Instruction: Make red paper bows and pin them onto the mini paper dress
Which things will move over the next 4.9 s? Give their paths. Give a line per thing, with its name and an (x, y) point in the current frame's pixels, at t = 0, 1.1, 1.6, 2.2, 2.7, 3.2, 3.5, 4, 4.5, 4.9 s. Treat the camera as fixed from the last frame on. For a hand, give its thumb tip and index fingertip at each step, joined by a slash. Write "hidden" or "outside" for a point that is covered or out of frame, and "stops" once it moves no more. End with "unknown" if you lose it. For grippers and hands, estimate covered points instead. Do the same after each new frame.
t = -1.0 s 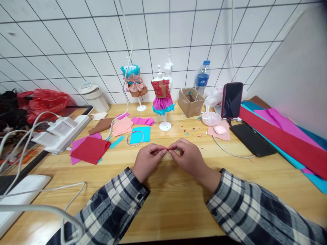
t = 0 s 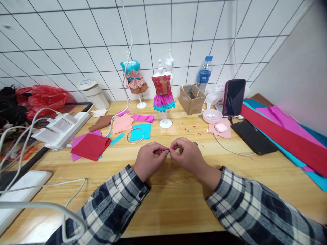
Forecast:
left hand: (167, 151)/(167, 152) (167, 149)/(166, 151) (169, 149)/(167, 149) (167, 147)/(166, 148) (168, 148)/(166, 148) (169, 148)/(167, 147) (168, 148)/(166, 150) (170, 148)/(170, 145) (168, 151)/(167, 153) (168, 154)/(167, 156)

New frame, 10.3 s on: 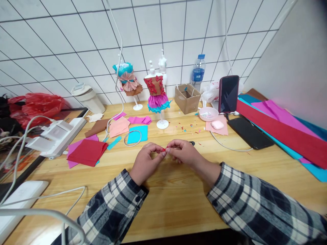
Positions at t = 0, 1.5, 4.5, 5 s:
right hand: (166, 150)/(168, 150) (167, 149)/(168, 151) (178, 142)/(176, 143) (179, 142)/(176, 142)

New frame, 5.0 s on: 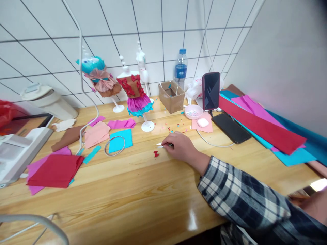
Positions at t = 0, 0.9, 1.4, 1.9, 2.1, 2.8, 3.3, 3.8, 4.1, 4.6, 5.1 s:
small red paper bow: (156, 154) (154, 156) (151, 156) (151, 157) (152, 155) (153, 157) (155, 156) (152, 160) (151, 162) (151, 164) (152, 161)
thin white tape roll: (115, 146) (115, 146) (115, 146) (115, 146) (115, 146) (113, 139) (124, 140) (117, 155) stops
right hand: (166, 146)/(163, 146) (156, 157)/(156, 159) (154, 156)/(155, 157) (153, 157)/(154, 157) (155, 155)/(155, 156) (159, 152)/(154, 152) (157, 157)/(157, 155) (157, 159)/(155, 158) (156, 161)/(154, 161) (155, 163)/(154, 162) (154, 160)/(153, 161)

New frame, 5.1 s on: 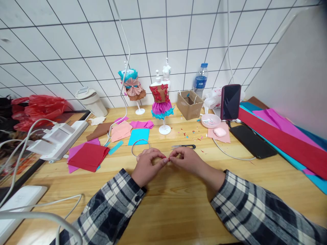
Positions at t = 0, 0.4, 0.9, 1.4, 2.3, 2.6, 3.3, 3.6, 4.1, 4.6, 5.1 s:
left hand: (168, 160)/(166, 161) (168, 163)/(167, 164) (169, 165)/(168, 165) (168, 164)/(168, 164) (166, 159)/(165, 160) (166, 158)/(165, 159) (168, 162)/(167, 162) (169, 162)/(167, 162) (169, 163)/(168, 164) (170, 164)/(168, 163) (145, 154)/(143, 152)
right hand: (171, 160)/(170, 161) (170, 161)/(170, 162) (171, 162)/(170, 163) (172, 161)/(171, 162) (169, 162)/(169, 162) (169, 162)/(169, 161) (170, 161)/(171, 162) (170, 161)/(170, 162) (170, 160)/(169, 160) (171, 160)/(171, 162) (180, 158)/(176, 160)

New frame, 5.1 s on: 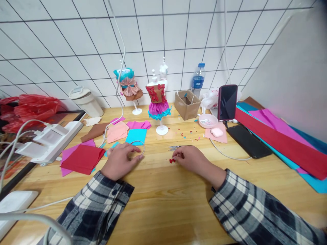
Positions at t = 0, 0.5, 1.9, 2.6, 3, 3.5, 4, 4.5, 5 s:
thin white tape roll: (136, 150) (142, 139) (161, 146) (169, 150) (134, 135) (139, 144) stops
left hand: (142, 156)/(140, 154) (139, 149)/(139, 148) (167, 156)/(168, 151) (167, 157)/(168, 158) (137, 141)/(137, 140) (161, 153)/(163, 156) (167, 159)/(168, 162) (163, 158)/(170, 151) (166, 158)/(169, 157)
right hand: (177, 159)/(174, 161) (175, 151)/(171, 144) (172, 153)/(173, 153) (169, 156)/(169, 156) (170, 156)/(170, 158) (168, 156)/(169, 159) (168, 156)/(168, 157) (170, 155)/(167, 153) (168, 155)/(167, 157)

